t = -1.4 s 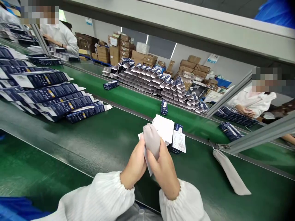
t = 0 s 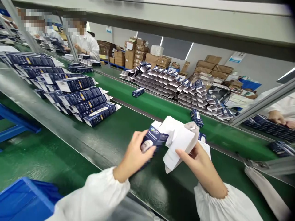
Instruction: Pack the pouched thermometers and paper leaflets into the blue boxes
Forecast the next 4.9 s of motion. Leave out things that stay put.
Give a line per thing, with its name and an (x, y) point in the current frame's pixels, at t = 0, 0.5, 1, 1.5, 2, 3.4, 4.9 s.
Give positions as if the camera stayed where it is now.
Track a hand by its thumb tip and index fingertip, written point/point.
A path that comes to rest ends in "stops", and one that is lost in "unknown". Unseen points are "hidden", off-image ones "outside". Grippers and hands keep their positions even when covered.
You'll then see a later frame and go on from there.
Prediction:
grey drawstring pouch with thermometer: (188, 140) (260, 141) (229, 145) (197, 160) hidden hidden hidden
white leaflet with stamped slip: (179, 147) (249, 143) (215, 152) hidden hidden hidden hidden
blue thermometer box: (151, 141) (284, 180) hidden (273, 173) (263, 162) (233, 132) outside
white instruction leaflet: hidden hidden hidden hidden hidden (193, 131) (202, 203)
left hand: (153, 147)/(149, 131) (197, 168)/(192, 143) (202, 165)/(200, 148) (188, 158)/(187, 144) (197, 165)/(205, 160) (205, 148)/(201, 137) (201, 180)/(203, 186)
right hand: (176, 149)/(179, 138) (251, 147)/(245, 138) (230, 153)/(233, 136) (211, 157)/(197, 146) (209, 167)/(207, 158) (245, 135)/(243, 139) (204, 162)/(206, 160)

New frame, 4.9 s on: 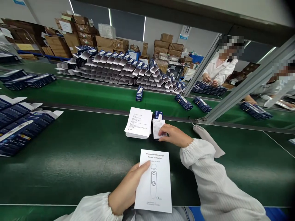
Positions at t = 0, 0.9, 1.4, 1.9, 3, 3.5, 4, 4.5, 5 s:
grey drawstring pouch with thermometer: (209, 140) (209, 140) (212, 151) (228, 166) (105, 157) (96, 153) (118, 144) (141, 135) (175, 117)
white instruction leaflet: (154, 180) (171, 172) (181, 176) (175, 176) (96, 159) (90, 168) (112, 157) (133, 147) (170, 122)
small paper slip with red stamp: (159, 129) (176, 166) (188, 170) (182, 173) hidden hidden hidden hidden hidden
blue thermometer box: hidden hidden hidden hidden outside outside outside (109, 146) (135, 144)
left hand: (151, 161)/(157, 163) (170, 156)/(171, 157) (180, 159)/(185, 160) (177, 156)/(182, 159) (106, 158)/(102, 137) outside/(5, 115) outside (103, 177)/(92, 157) (134, 155)/(128, 134)
right hand: (160, 140)/(160, 137) (183, 152)/(181, 158) (216, 159)/(214, 148) (225, 173)/(208, 150) (112, 169)/(116, 144) (84, 170)/(96, 157) unknown

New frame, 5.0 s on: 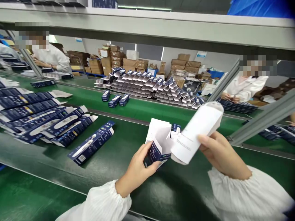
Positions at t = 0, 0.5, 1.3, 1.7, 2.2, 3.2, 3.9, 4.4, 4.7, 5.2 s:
grey drawstring pouch with thermometer: (201, 130) (190, 118) (166, 148) hidden hidden hidden hidden hidden hidden hidden
white instruction leaflet: (195, 134) (178, 129) hidden hidden hidden hidden hidden hidden hidden hidden
blue thermometer box: (159, 151) (160, 155) (161, 152) (170, 150) (171, 153) (192, 137) (234, 120) stops
white instruction leaflet: hidden hidden hidden hidden hidden (164, 131) (162, 130) (170, 154) (176, 192) (178, 193)
small paper slip with red stamp: (179, 143) (179, 143) (179, 143) (179, 143) (179, 143) (179, 143) (179, 143) (178, 136) (179, 141) (179, 142)
left hand: (158, 161)/(153, 141) (162, 162)/(160, 144) (167, 155)/(163, 135) (169, 150)/(168, 136) (167, 161)/(173, 152) (165, 140)/(163, 126) (167, 133)/(167, 130) (167, 144)/(170, 146) (174, 172)/(176, 173) (176, 173)/(179, 175)
right hand: (192, 135)/(186, 129) (173, 137)/(176, 126) (173, 149)/(167, 147) (174, 145)/(169, 139) (175, 162)/(173, 146) (211, 133)/(207, 127) (188, 144)/(186, 137) (180, 150)/(180, 150) (180, 154)/(179, 149) (181, 148)/(180, 150)

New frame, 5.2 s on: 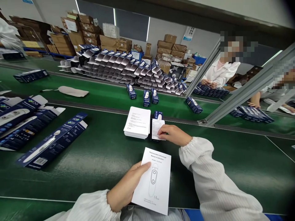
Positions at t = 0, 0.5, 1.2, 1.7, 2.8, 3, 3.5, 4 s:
grey drawstring pouch with thermometer: (73, 92) (73, 92) (73, 92) (73, 92) (73, 92) (73, 92) (73, 92) (96, 83)
white instruction leaflet: (153, 180) (151, 165) (149, 168) (155, 165) (159, 162) (159, 162) (157, 156) (156, 150)
small paper slip with red stamp: (158, 130) (146, 159) (145, 164) (155, 157) (152, 157) (150, 155) (144, 147) (139, 141)
left hand: (152, 161)/(156, 162) (146, 149)/(152, 153) (148, 154)/(151, 150) (154, 149)/(158, 151) (158, 155)/(163, 155) (159, 154)/(164, 156) unknown
right hand: (159, 135)/(159, 137) (149, 163)/(152, 168) (176, 122)/(172, 126) (173, 123)/(172, 124) (172, 125)/(172, 125) (174, 116)/(172, 116) (131, 104)/(127, 106) (137, 95)/(139, 95)

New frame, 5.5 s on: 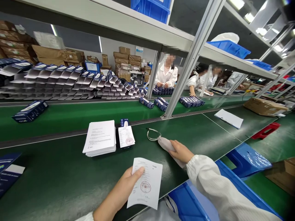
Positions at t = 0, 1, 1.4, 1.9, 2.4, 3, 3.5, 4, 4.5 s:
blue thermometer box: outside outside outside outside (29, 196) (88, 169) (75, 170) (71, 168) (73, 165)
grey drawstring pouch with thermometer: (171, 150) hidden hidden hidden hidden hidden (31, 158) hidden hidden
white instruction leaflet: (145, 184) (101, 176) (62, 189) (58, 209) (94, 163) (116, 127) (77, 158) hidden hidden
small paper slip with red stamp: (147, 178) (101, 171) hidden hidden hidden hidden hidden hidden hidden
left hand: (145, 167)/(149, 166) (93, 163)/(103, 154) (72, 173)/(76, 157) (54, 188)/(67, 161) (27, 190)/(19, 163) (107, 171)/(105, 147) (105, 159)/(101, 146) (106, 163)/(100, 146) (100, 165)/(96, 146)
right hand: (172, 150)/(168, 142) (108, 159)/(109, 143) (81, 184)/(80, 158) (64, 205)/(62, 189) (87, 166)/(96, 155) (111, 130)/(115, 124) (93, 145)/(89, 127) (107, 148)/(98, 148) (115, 144)/(106, 139)

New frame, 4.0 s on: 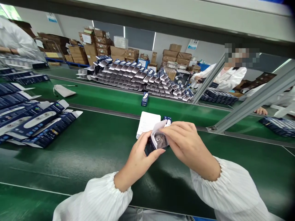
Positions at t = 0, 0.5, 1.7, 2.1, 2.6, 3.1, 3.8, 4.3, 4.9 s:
blue thermometer box: (156, 142) (161, 141) (166, 143) (168, 147) (198, 114) (203, 109) stops
white instruction leaflet: hidden hidden hidden (152, 123) (153, 121) (153, 123) (155, 160) (168, 168) (167, 167)
small paper slip with red stamp: (168, 133) (168, 133) (168, 133) (168, 133) (168, 133) (168, 133) (168, 131) (167, 160) (166, 160)
left hand: (163, 149)/(158, 132) (157, 148)/(154, 130) (161, 151)/(163, 148) (162, 157)/(164, 143) (159, 135)/(161, 127) (155, 130)/(158, 129) (151, 145)/(151, 141) (162, 150)/(168, 152) (163, 150)/(166, 152)
right hand: (168, 137)/(160, 134) (174, 136)/(165, 128) (170, 152)/(169, 146) (168, 158)/(167, 152) (203, 116)/(202, 121) (185, 126)/(182, 127) (169, 140)/(170, 141) (169, 162)/(172, 168) (166, 164)/(168, 170)

